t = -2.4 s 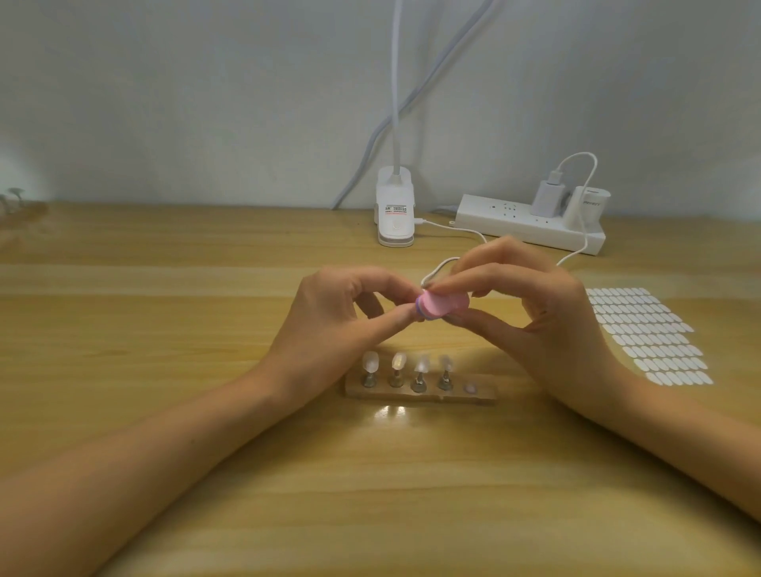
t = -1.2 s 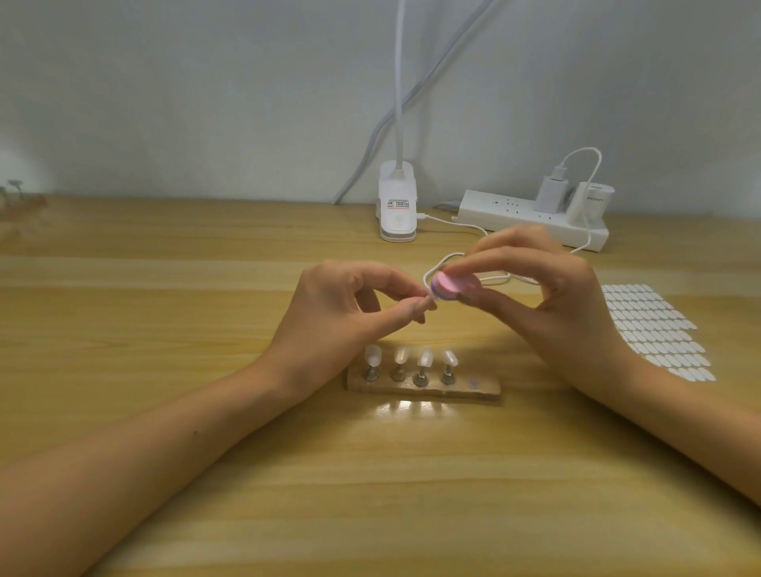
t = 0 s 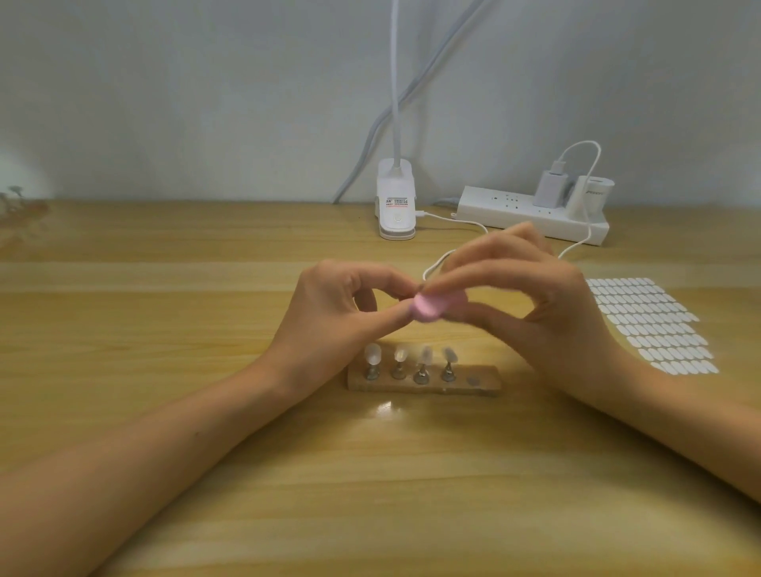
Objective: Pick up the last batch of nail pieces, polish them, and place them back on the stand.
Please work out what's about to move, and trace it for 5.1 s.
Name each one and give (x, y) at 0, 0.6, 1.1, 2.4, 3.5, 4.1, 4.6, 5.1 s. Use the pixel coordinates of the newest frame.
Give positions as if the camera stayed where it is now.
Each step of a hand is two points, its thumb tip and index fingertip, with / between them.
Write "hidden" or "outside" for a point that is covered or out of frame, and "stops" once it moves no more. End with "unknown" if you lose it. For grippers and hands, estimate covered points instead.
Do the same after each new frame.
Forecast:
pink nail buffer block: (439, 305) (449, 277) (453, 270) (391, 321) (471, 294) (472, 274) (435, 291) (430, 309)
nail tip on metal holder: hidden (430, 298) (433, 299) (393, 255) (407, 277) (410, 293) hidden hidden
left hand: (427, 309)/(431, 305) (430, 307)/(429, 303) (432, 307)/(431, 304) (393, 262)/(394, 263) (411, 286)/(411, 280) (420, 303)/(410, 296) (429, 305)/(413, 303) (433, 305)/(416, 304)
right hand: (441, 306)/(428, 283) (452, 285)/(438, 263) (452, 283)/(441, 261) (411, 309)/(397, 307) (458, 306)/(458, 288) (470, 281)/(465, 268) (438, 299)/(434, 278) (436, 310)/(429, 289)

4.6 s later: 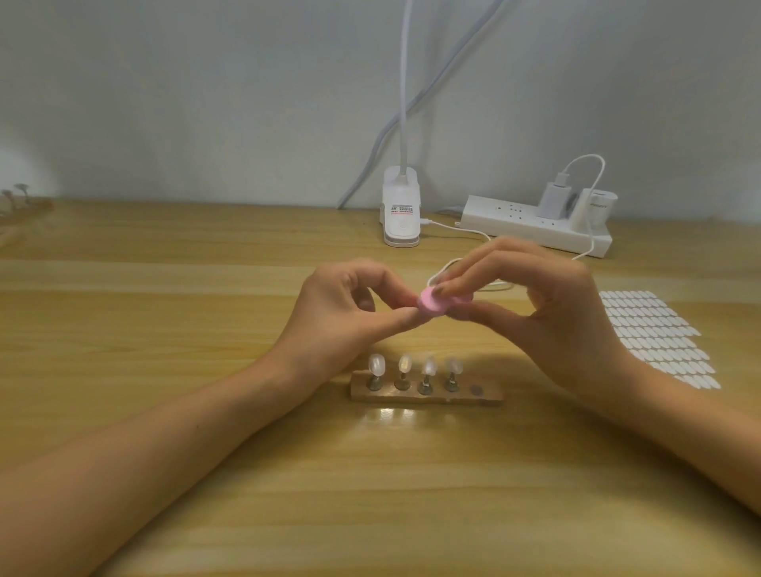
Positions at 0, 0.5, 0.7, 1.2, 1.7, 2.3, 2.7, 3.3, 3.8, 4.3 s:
pink nail buffer block: (442, 300) (437, 317) (447, 302) (447, 307) (441, 321) (440, 313) (444, 315) (449, 301) stops
right hand: (445, 308)/(441, 287) (443, 318)/(436, 298) (447, 311)/(443, 291) (449, 314)/(445, 295) (444, 324)/(442, 309) (446, 318)/(440, 304) (452, 315)/(448, 293) stops

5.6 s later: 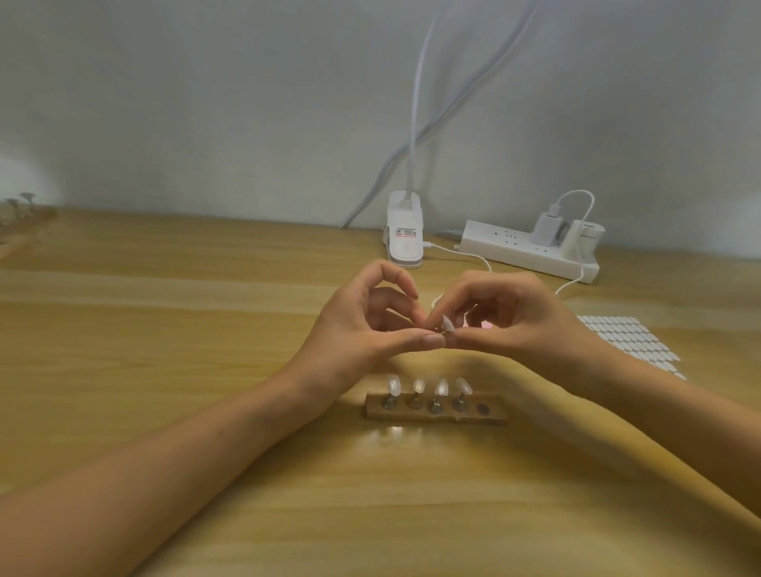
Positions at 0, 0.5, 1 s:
nail tip on metal holder: (447, 326) (492, 395) (678, 315)
wooden stand with nail tips: (435, 409) (435, 409) (626, 314)
left hand: (443, 346)/(417, 298) (380, 258)/(406, 271) (369, 263)/(397, 277)
right hand: (440, 337)/(433, 328) (483, 409)/(478, 393) (661, 335)/(666, 310)

